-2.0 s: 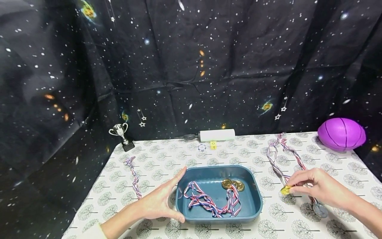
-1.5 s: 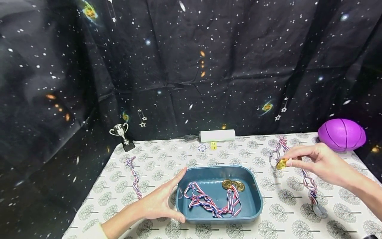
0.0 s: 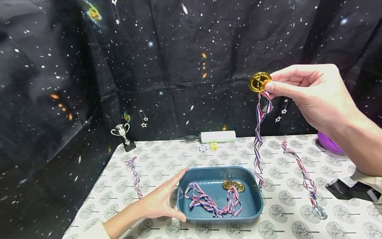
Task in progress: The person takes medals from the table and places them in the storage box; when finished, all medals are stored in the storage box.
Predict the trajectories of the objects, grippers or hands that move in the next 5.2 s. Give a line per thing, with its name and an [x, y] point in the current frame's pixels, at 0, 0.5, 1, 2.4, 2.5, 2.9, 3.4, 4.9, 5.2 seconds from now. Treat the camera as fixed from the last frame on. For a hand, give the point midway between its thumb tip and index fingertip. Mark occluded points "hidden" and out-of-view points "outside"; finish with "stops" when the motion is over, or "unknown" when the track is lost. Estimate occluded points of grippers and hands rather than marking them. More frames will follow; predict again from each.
gold medal with striped ribbon: [260, 82] [238, 77] [210, 100] [191, 130] [193, 138] [200, 154] [190, 132] [223, 180] [224, 185]
right hand: [261, 87] [240, 81] [211, 102] [192, 135] [195, 141] [201, 155] [193, 137] [222, 178] [222, 182]

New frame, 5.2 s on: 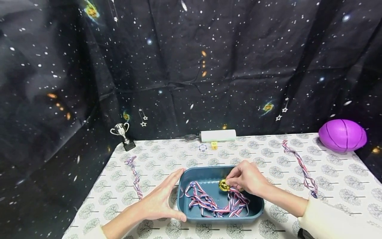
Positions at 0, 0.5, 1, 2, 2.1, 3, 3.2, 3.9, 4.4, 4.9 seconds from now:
right hand: [223, 182] [219, 181] [219, 173] [275, 162] [278, 168] [253, 193] [252, 193] [249, 189] stops

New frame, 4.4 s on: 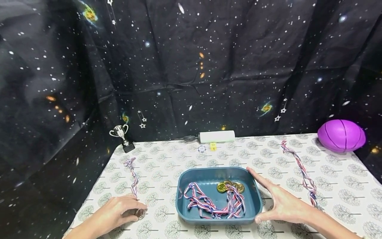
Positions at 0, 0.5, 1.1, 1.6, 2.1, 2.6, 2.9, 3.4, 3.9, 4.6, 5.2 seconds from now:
silver medal with striped ribbon: [140, 213] [141, 215] [156, 183] [169, 151] [173, 125] [189, 159] [203, 190] [223, 191] [221, 185] [217, 187] [217, 188]
left hand: [143, 211] [142, 210] [149, 179] [161, 150] [167, 126] [183, 155] [197, 180] [216, 187] [214, 183] [212, 186] [211, 184]

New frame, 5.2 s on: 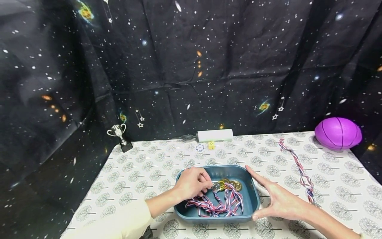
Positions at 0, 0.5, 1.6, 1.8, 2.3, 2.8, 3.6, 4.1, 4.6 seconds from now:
silver medal with striped ribbon: hidden hidden [317, 210] [317, 210] [317, 210] [317, 210] [317, 209] [314, 196] [294, 160]
left hand: [209, 183] [200, 177] [180, 187] stops
right hand: [245, 188] [256, 186] [301, 188] [305, 193] [312, 202] [311, 207] [311, 206] [310, 193] [291, 156]

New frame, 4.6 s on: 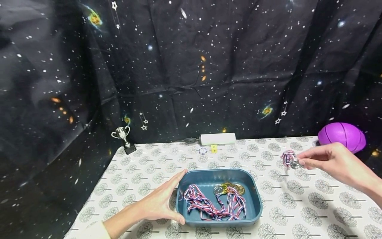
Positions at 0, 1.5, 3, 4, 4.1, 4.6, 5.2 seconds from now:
silver medal with striped ribbon: [297, 164] [210, 126] [220, 197] [232, 195] [232, 195] [227, 190] [223, 188]
right hand: [294, 160] [210, 123] [215, 189] [226, 192] [225, 190] [223, 185] [217, 183]

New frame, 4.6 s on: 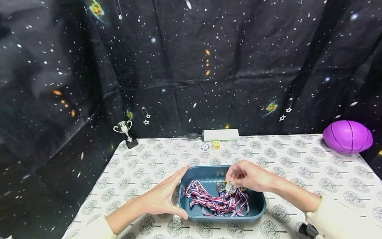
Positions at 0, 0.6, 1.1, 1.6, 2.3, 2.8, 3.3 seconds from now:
silver medal with striped ribbon: [230, 187] [226, 185] [219, 188] [214, 188] stops
right hand: [226, 182] [219, 180] [214, 179] [210, 177] [234, 162] [252, 185] [252, 187]

